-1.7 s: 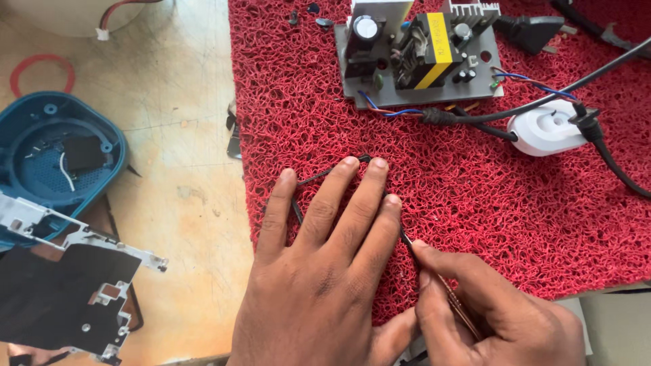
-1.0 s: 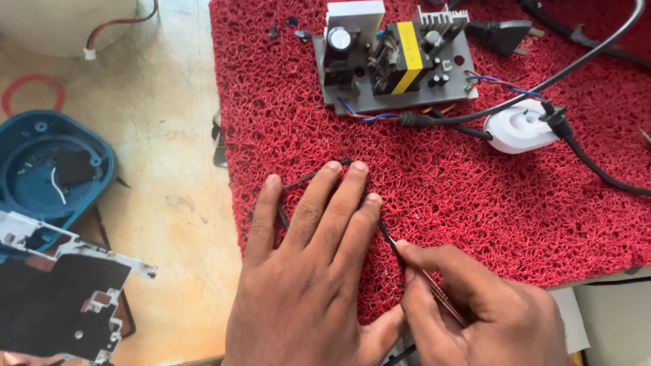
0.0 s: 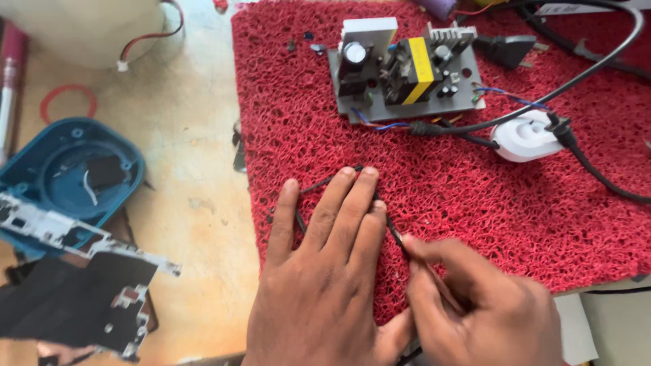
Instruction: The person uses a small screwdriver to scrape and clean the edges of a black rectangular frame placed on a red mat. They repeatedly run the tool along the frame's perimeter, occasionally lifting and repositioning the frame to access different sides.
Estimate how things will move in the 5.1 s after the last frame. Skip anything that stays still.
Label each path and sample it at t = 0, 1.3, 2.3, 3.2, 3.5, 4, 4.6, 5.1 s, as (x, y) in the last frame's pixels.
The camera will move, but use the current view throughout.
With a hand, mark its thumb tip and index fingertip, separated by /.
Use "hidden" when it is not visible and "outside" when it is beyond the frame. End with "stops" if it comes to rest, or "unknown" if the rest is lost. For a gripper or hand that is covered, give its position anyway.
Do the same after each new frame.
small copper-colored screwdriver: (437, 284) (439, 290) (444, 309) (437, 290) (430, 281) (428, 272) (425, 260) (416, 242)
thin black rectangular frame: (399, 244) (395, 229) (391, 231) (392, 231) (391, 233) (388, 224) (391, 221) (387, 210)
left hand: (416, 308)/(367, 197) (374, 238)/(368, 199) (370, 231)/(366, 203) (374, 233)/(368, 202) (371, 239)/(367, 202) (372, 240)/(368, 199) (374, 242)/(365, 167) (382, 248)/(361, 163)
right hand: (419, 270)/(416, 246) (429, 285)/(427, 258) (435, 305)/(426, 270) (430, 286)/(420, 247) (419, 273)/(413, 238) (416, 265)/(414, 232) (413, 245)/(410, 218) (408, 242)/(406, 220)

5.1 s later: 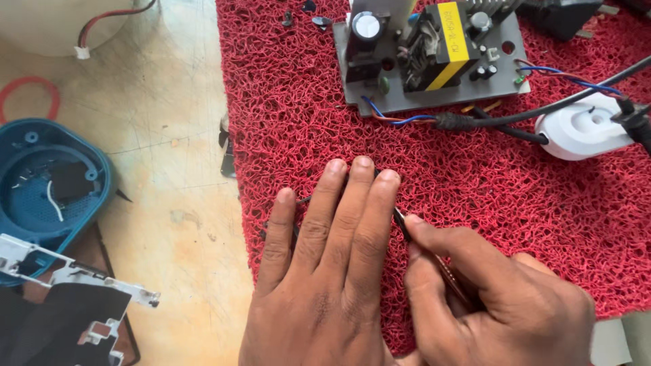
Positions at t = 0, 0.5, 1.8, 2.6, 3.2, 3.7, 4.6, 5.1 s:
small copper-colored screwdriver: (439, 264) (435, 260) (431, 252) (450, 281) (470, 314) (471, 314) (453, 292) (440, 265)
thin black rectangular frame: (405, 233) (402, 232) (398, 227) (405, 232) (411, 249) (408, 248) (407, 255) (406, 236)
left hand: (399, 276)/(374, 177) (407, 288)/(373, 179) (422, 298)/(368, 178) (460, 324)/(366, 180) (458, 317)/(363, 174) (454, 315)/(362, 172) (449, 314)/(366, 171) (442, 317)/(365, 173)
right hand: (430, 263)/(428, 238) (421, 251)/(417, 228) (411, 233)/(409, 210) (432, 263)/(431, 231) (449, 293)/(448, 258) (450, 299)/(449, 264) (435, 285)/(431, 257) (423, 262)/(423, 231)

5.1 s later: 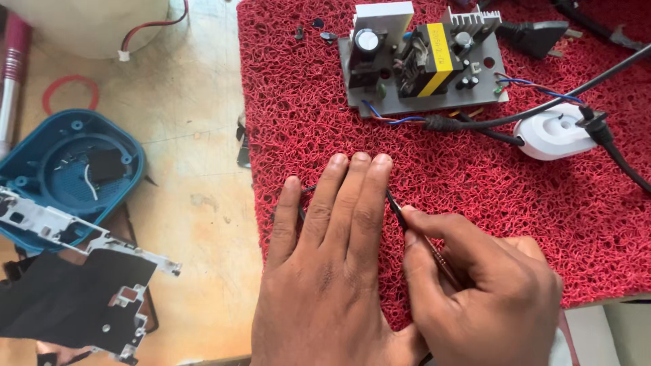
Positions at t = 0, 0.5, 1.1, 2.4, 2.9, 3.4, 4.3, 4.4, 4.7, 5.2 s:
small copper-colored screwdriver: (431, 250) (452, 289) (444, 278) (420, 223) (446, 268) (421, 242) (413, 231) (412, 224) (401, 205) (406, 213)
thin black rectangular frame: (401, 219) (405, 229) (401, 224) (390, 209) (400, 219) (389, 209) (381, 200) (379, 200) (367, 177) (366, 181)
left hand: (432, 294)/(365, 161) (438, 287)/(365, 157) (419, 270)/(366, 159) (404, 270)/(367, 162) (416, 260)/(365, 158) (388, 251)/(369, 163) (383, 249)/(357, 160) (378, 250)/(358, 163) (384, 267)/(336, 170) (432, 315)/(330, 187)
right hand: (416, 248)/(416, 219) (436, 274)/(435, 243) (428, 266)/(431, 237) (394, 202)/(397, 193) (430, 258)/(431, 226) (402, 224)/(401, 205) (392, 210)/(396, 196) (389, 205)/(392, 190) (383, 195)/(387, 181) (383, 199)/(383, 181)

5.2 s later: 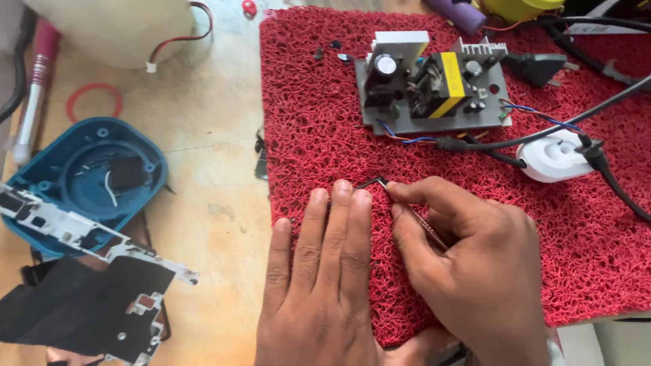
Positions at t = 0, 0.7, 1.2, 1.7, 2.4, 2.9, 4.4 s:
small copper-colored screwdriver: (420, 222) (491, 201) (519, 251) (568, 312) outside (595, 332) (479, 314)
thin black rectangular frame: (384, 189) (424, 257) (451, 303) (432, 327) (485, 289) outside (429, 281)
left hand: (446, 322)/(350, 194) (408, 306)/(336, 211) (413, 310)/(369, 232) (362, 291)/(367, 268) (374, 314)/(337, 236) outside/(379, 281) outside/(323, 219)
right hand: (399, 207)/(399, 190) (485, 202)/(511, 145) (524, 237)/(505, 192) (609, 310)/(590, 256) outside (583, 331)/(517, 290) (447, 298)/(440, 259)

